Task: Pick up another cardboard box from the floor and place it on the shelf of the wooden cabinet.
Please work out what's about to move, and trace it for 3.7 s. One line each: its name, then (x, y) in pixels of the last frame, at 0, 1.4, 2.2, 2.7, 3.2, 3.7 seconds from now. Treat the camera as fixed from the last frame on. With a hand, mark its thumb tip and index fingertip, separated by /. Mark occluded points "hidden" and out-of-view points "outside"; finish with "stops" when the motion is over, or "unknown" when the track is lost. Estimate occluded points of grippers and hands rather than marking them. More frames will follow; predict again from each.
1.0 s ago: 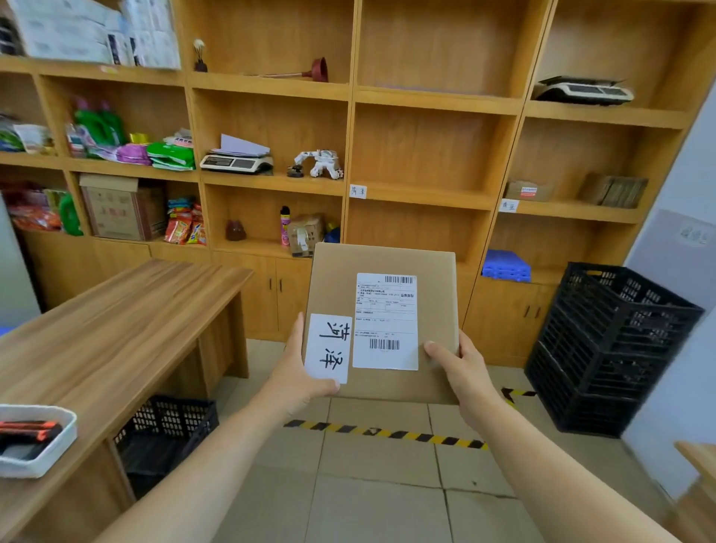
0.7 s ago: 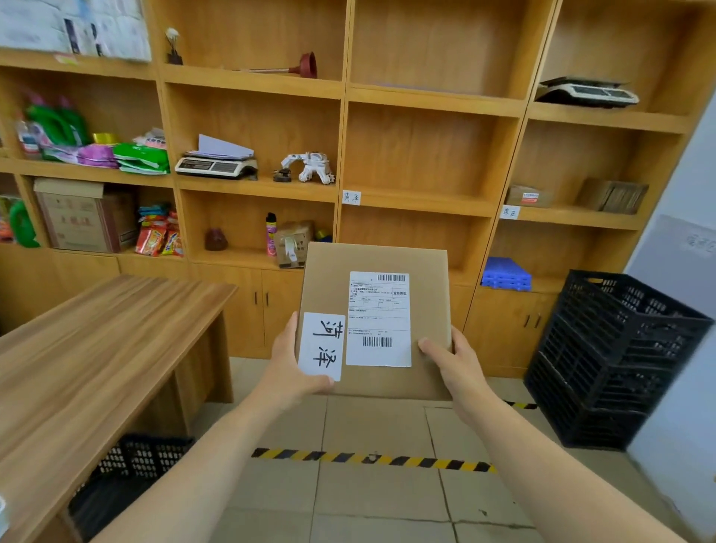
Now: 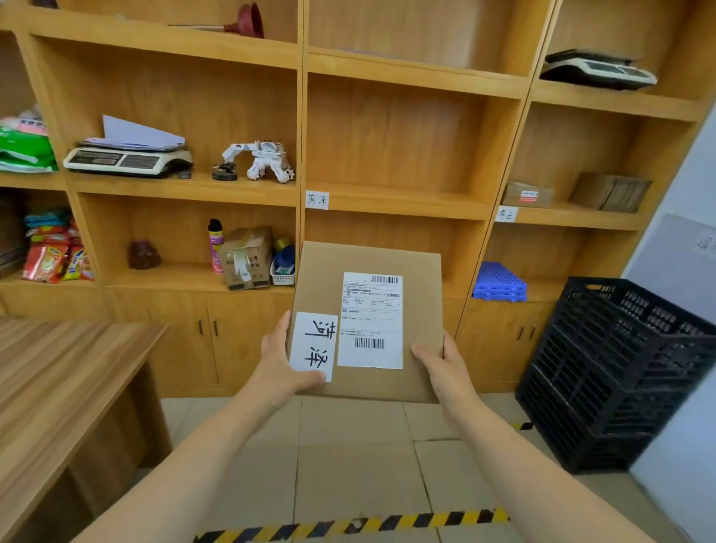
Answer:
brown cardboard box with white labels: (367, 321) (347, 184) (348, 158) (341, 169) (337, 171) (334, 169)
left hand: (328, 376)/(291, 310) (333, 205)/(326, 184) (335, 173)/(326, 154) (324, 169)/(326, 164) (315, 170)/(320, 162) (322, 172)/(322, 160)
right hand: (415, 346)/(423, 324) (367, 199)/(375, 191) (364, 170)/(366, 161) (358, 169)/(364, 165) (355, 167)/(360, 167) (356, 170)/(365, 168)

